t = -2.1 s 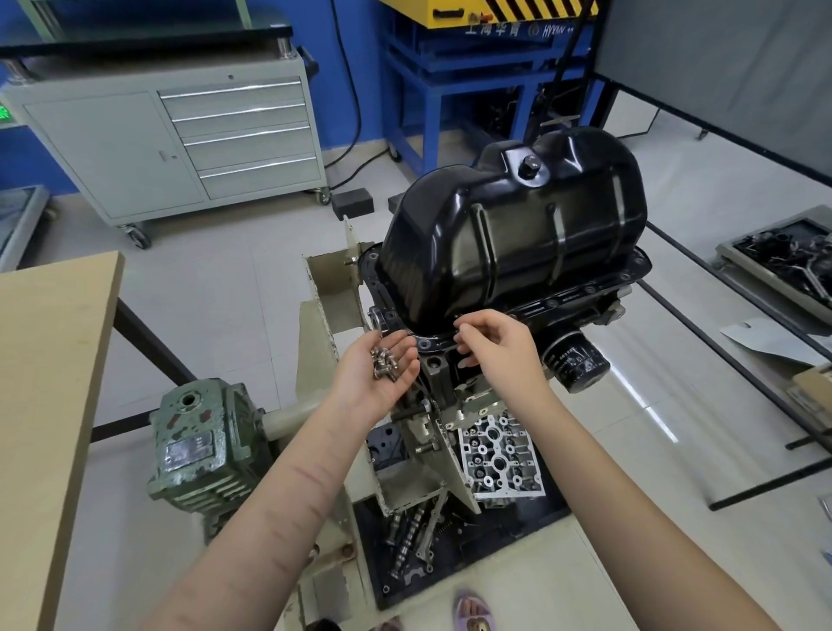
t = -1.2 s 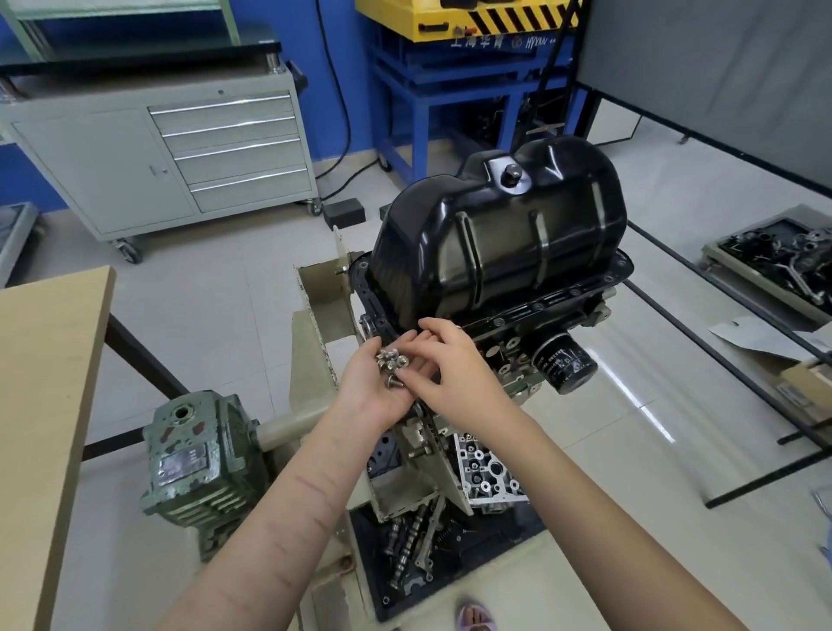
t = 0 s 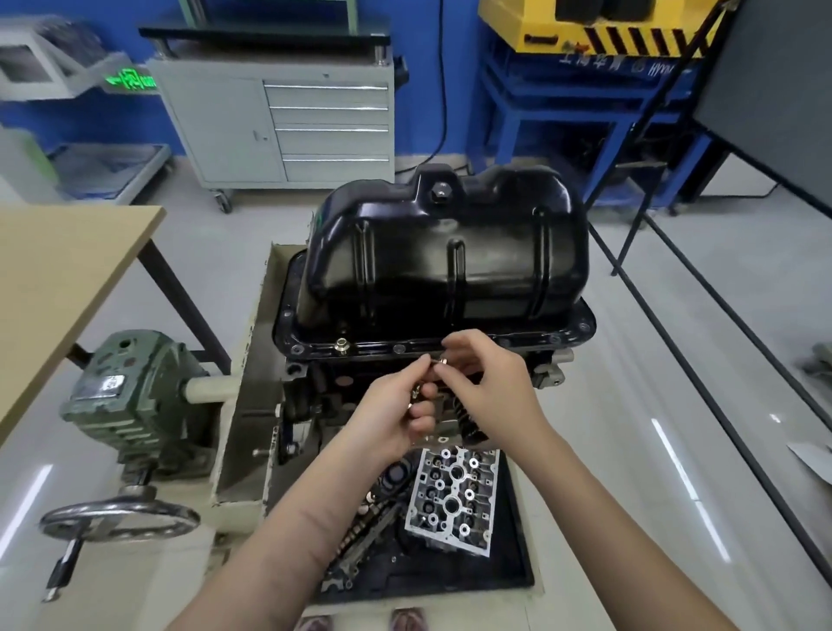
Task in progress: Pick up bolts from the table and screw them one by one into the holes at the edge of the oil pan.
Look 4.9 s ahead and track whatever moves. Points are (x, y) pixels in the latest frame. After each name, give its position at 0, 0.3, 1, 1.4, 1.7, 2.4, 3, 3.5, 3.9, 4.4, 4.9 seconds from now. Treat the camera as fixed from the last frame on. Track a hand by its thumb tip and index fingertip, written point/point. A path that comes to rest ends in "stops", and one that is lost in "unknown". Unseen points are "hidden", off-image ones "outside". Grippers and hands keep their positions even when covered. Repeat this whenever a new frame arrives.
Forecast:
handful of silver bolts: (416, 394) (395, 392) hidden hidden hidden (376, 373) stops
small silver bolt: (441, 362) (411, 354) (403, 349) (399, 347) (401, 345) (400, 346) hidden hidden hidden hidden hidden
left hand: (430, 358)/(438, 374) (410, 355)/(421, 366) (389, 350)/(398, 362) (389, 353)/(400, 363) (390, 355)/(400, 363) (390, 354)/(399, 363) (391, 353)/(390, 360) (389, 352)/(392, 361) (390, 353)/(390, 360) (389, 353)/(394, 361) (389, 352)/(398, 360)
right hand: (435, 360)/(436, 341) (414, 352)/(407, 341) (400, 353)/(400, 351) (401, 332)/(403, 328) (401, 331)/(400, 322) (406, 336)/(398, 325) (390, 326)/(400, 325) (389, 327)/(399, 324) (392, 329)/(397, 324) (391, 326)/(404, 327) (397, 332)/(402, 326)

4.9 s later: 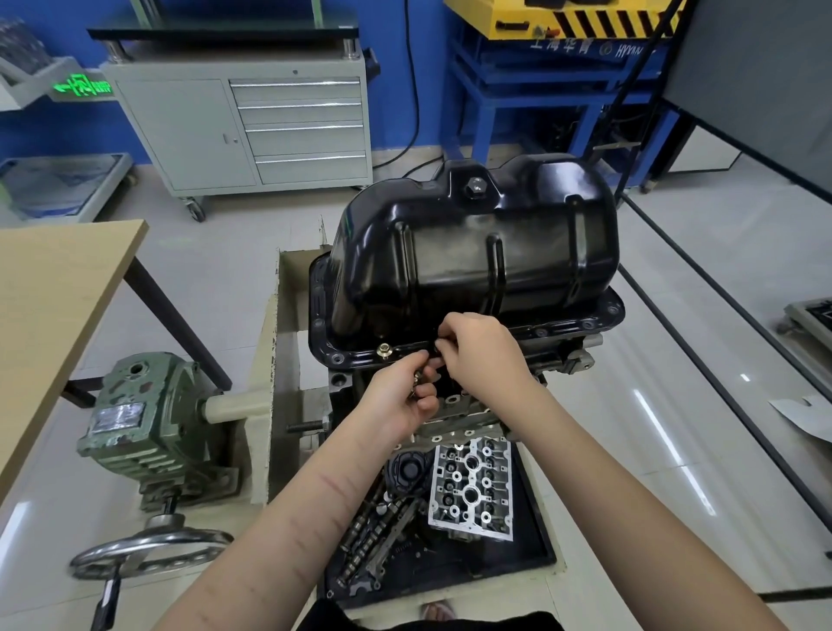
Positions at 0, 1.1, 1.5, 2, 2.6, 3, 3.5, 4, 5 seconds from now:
small silver bolt: hidden hidden (485, 322) (484, 339) (446, 336) hidden hidden hidden hidden
right hand: (436, 332)/(438, 325) (427, 323)/(440, 326) (489, 311)/(483, 323) (493, 329)/(484, 336) (446, 323)/(447, 323) (434, 330)/(439, 328) (436, 332)/(433, 325) (434, 331)/(433, 322) (423, 325)/(436, 323)

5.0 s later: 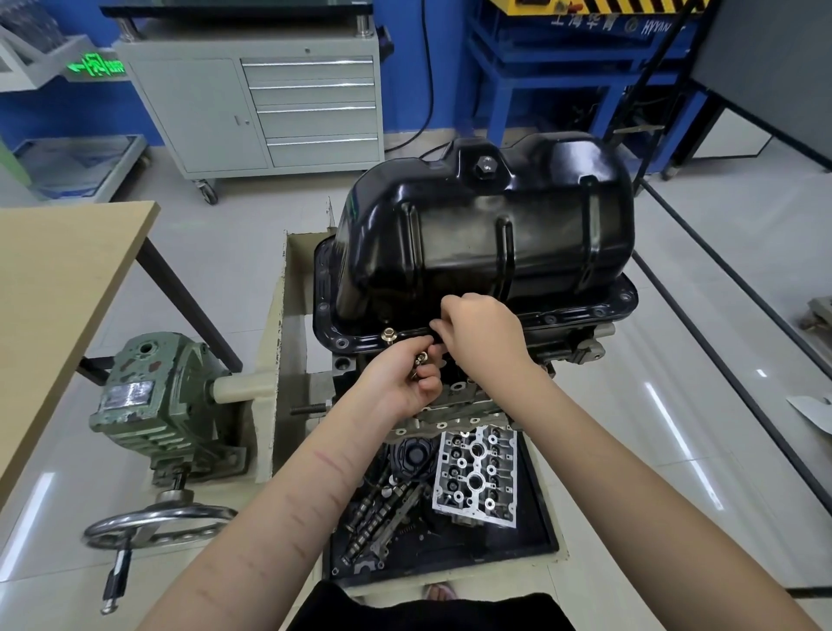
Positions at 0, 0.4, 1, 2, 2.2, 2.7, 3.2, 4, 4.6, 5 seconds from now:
handful of silver bolts: (420, 362) (419, 362) (420, 363) (432, 370) (454, 366) (473, 362) (473, 357) (473, 359) (442, 378) (415, 372)
small silver bolt: hidden hidden hidden (581, 321) (581, 324) (586, 317) (586, 318) (586, 318) (509, 313) (443, 328)
left hand: (434, 338)/(441, 344) (435, 338)/(444, 346) (435, 337)/(440, 344) (445, 336)/(466, 352) (465, 336)/(486, 349) (480, 332)/(504, 342) (481, 335)/(506, 341) (482, 338)/(505, 344) (454, 341)/(472, 355) (424, 343)/(447, 352)
right hand: (429, 310)/(442, 308) (435, 317)/(440, 315) (433, 310)/(451, 310) (589, 313)/(582, 318) (589, 316)/(581, 319) (590, 311)/(587, 314) (589, 311)/(585, 312) (590, 312)/(585, 312) (512, 306)/(504, 305) (448, 333)/(449, 334)

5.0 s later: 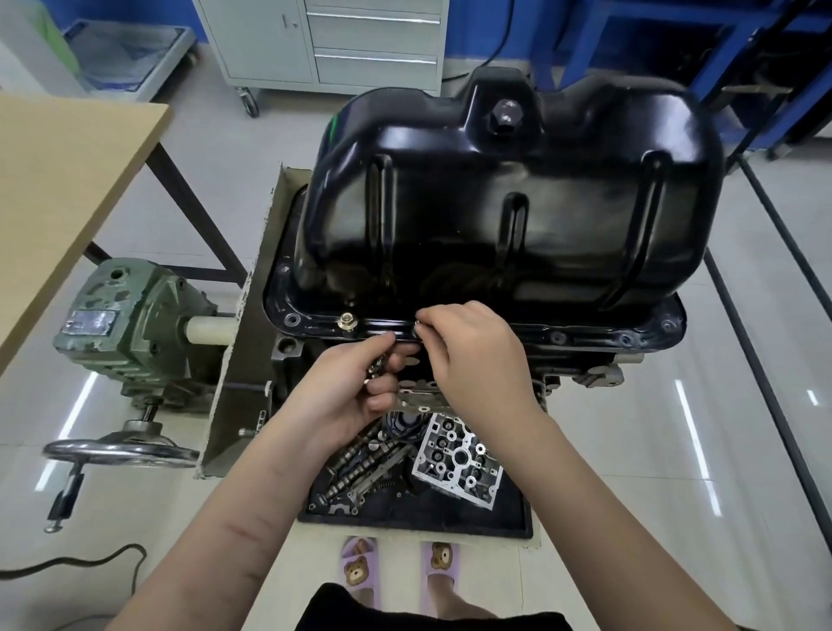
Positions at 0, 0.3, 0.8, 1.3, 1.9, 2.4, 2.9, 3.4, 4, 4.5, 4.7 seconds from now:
handful of silver bolts: (376, 368) (374, 368) (375, 367) (374, 367) (352, 363) stops
left hand: (394, 334)/(418, 351) (397, 334)/(416, 351) (399, 334)/(418, 350) (398, 335)/(412, 351) (374, 334)/(397, 349) stops
right hand: (421, 331)/(424, 331) (425, 330)/(427, 335) (417, 314)/(424, 317) (410, 313)/(411, 305) (405, 311)/(409, 304) (412, 310)/(422, 309) (412, 310)/(418, 308) (410, 313)/(411, 306) (414, 316)/(411, 305) (407, 309)/(416, 307) (404, 304)/(421, 308)

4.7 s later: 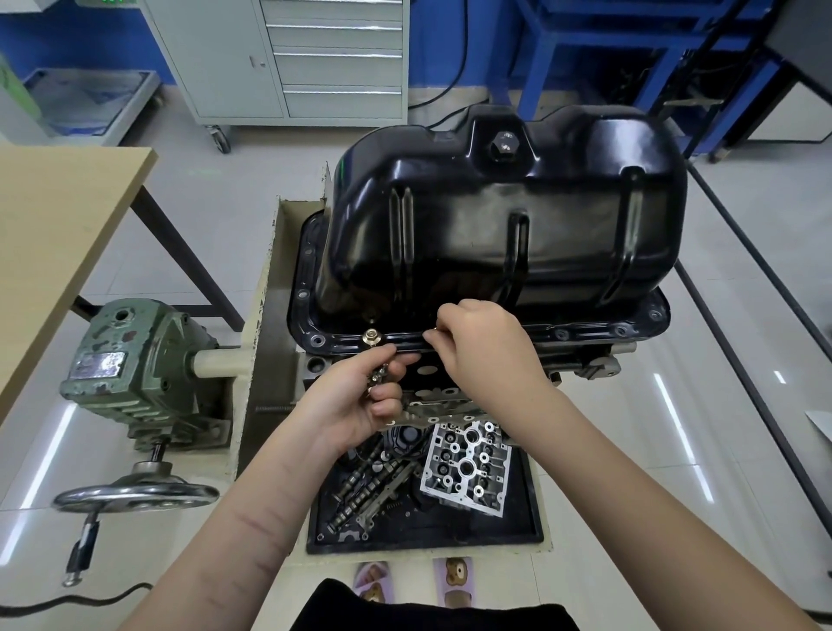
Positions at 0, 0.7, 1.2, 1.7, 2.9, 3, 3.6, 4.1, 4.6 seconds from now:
handful of silver bolts: (377, 376) (377, 376) (378, 376) (384, 379) (531, 361) stops
small silver bolt: hidden hidden hidden (443, 329) hidden hidden hidden hidden (598, 319)
left hand: (397, 346)/(418, 358) (396, 346)/(418, 359) (395, 347)/(417, 360) (402, 344)/(424, 359) (543, 335)/(573, 350) stops
right hand: (422, 317)/(436, 319) (426, 341)/(437, 336) (424, 315)/(442, 312) (431, 320)/(441, 313) (586, 345)/(584, 330) (586, 338)/(586, 332) (585, 336)/(586, 335) (585, 331)/(587, 331) (585, 330)/(585, 312)

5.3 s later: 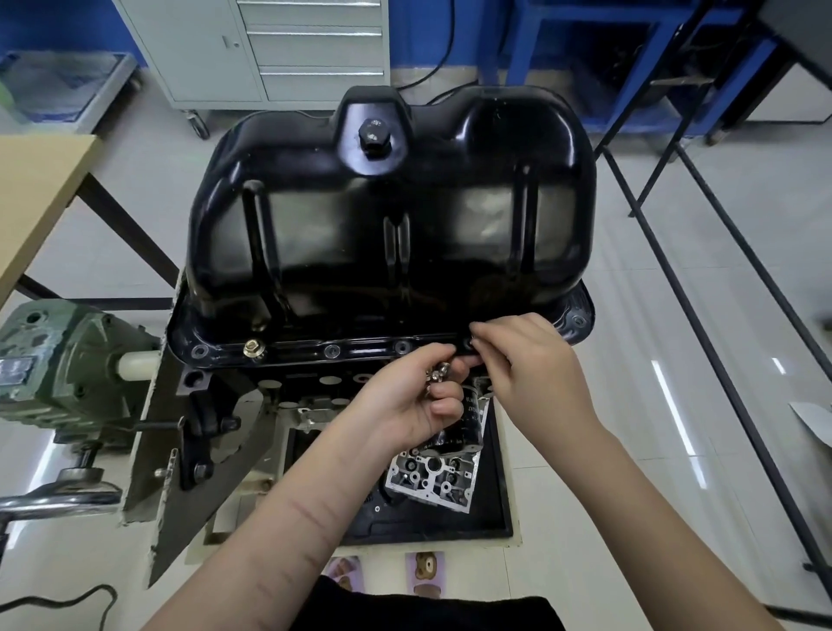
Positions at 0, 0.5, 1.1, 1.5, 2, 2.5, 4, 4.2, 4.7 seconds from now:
handful of silver bolts: (438, 373) (440, 373) (422, 389) (389, 384) (363, 381) (352, 400) (346, 393) stops
small silver bolt: hidden hidden hidden hidden hidden (367, 366) (408, 343) (407, 346) hidden
left hand: (455, 346)/(477, 360) (458, 347)/(461, 359) (442, 350)/(469, 376) (400, 338)/(444, 359) (367, 333)/(415, 344) (363, 347)/(398, 370) (369, 353)/(394, 374) stops
right hand: (481, 339)/(477, 331) (464, 323)/(475, 319) (454, 323)/(484, 323) (459, 327)/(491, 336) (450, 320)/(477, 320) (370, 369)/(365, 349) (406, 331)/(408, 314) (401, 327)/(407, 313) (390, 325)/(406, 317)

